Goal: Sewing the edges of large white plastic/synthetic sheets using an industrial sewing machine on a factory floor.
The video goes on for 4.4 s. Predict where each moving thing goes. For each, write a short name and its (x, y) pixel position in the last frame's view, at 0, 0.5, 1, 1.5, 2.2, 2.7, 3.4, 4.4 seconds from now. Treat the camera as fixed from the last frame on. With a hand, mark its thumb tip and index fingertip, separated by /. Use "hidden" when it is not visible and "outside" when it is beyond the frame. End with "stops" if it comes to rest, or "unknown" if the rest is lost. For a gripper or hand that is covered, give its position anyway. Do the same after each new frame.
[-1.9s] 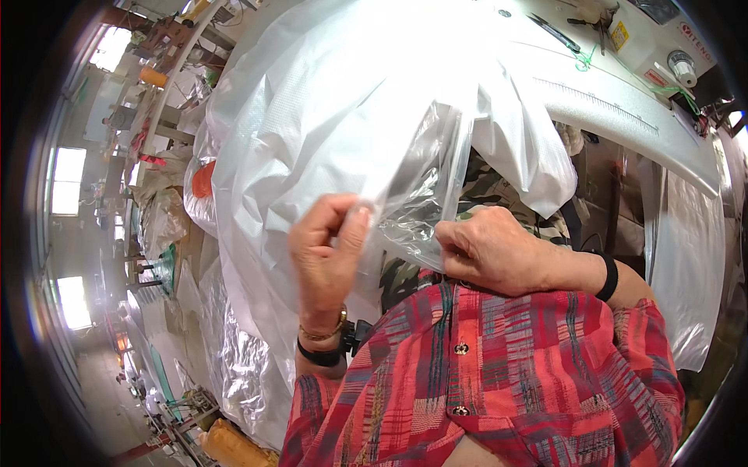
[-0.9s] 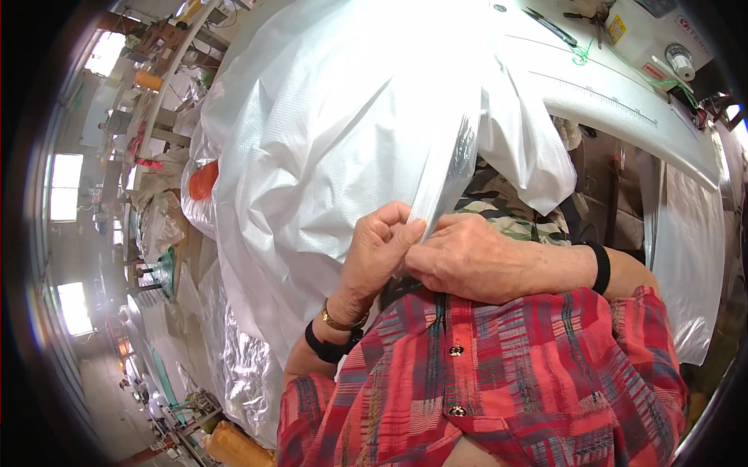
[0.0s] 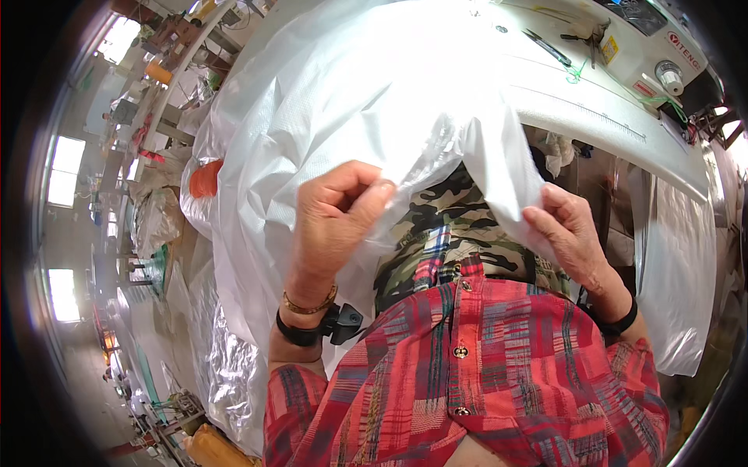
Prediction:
large white woven plastic sack with clear liner: (339, 140) (332, 167) (348, 162) (353, 79) (316, 149) (313, 191) (312, 190) (324, 167)
left hand: (388, 189)/(390, 190) (431, 225)/(433, 219) (417, 212)/(413, 223) (330, 95)/(331, 101) (396, 231)/(393, 230) (395, 222)/(399, 203) (409, 199)/(403, 193) (414, 213)/(415, 191)
right hand: (525, 208)/(532, 220) (435, 284)/(448, 273) (413, 298)/(418, 281) (327, 169)/(314, 122) (446, 171)/(445, 161) (424, 165)/(429, 157) (429, 180)/(431, 162) (466, 108)/(479, 83)

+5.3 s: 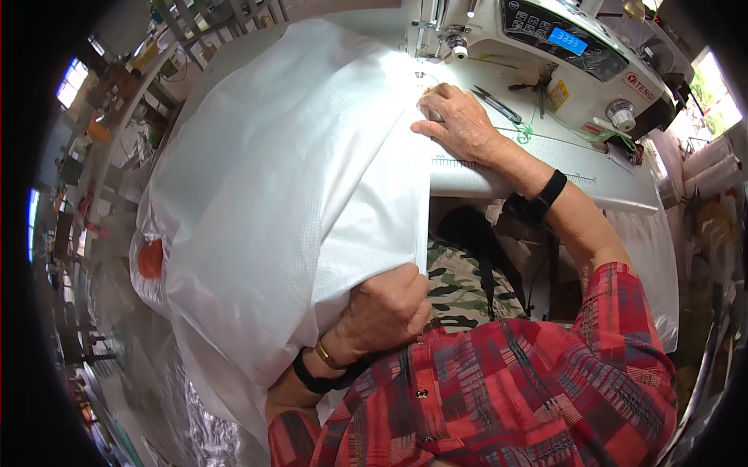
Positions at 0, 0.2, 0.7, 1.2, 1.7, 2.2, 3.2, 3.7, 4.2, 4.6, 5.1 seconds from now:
large white woven plastic sack with clear liner: (286, 204) (282, 193) (275, 149) (267, 161) (274, 207) (215, 190) (283, 165) (273, 169) stops
left hand: (420, 294)/(411, 301) (414, 268)/(402, 273) (420, 163)/(411, 162) (447, 158)/(435, 124) (308, 332)/(292, 323) (126, 233)/(104, 231) (243, 256)/(234, 241) (326, 311)/(318, 301) (376, 268)/(372, 247) (382, 229)/(376, 216) (403, 233)/(408, 215)
right hand: (412, 130)/(426, 108) (411, 133)/(424, 111) (415, 129)/(420, 112) (430, 116)/(426, 105) (434, 126)/(434, 124) (439, 143)/(426, 158) (496, 191)/(505, 201) (526, 161)/(532, 173) (452, 259)/(452, 243) (445, 249)/(444, 225) (440, 236)/(437, 218)

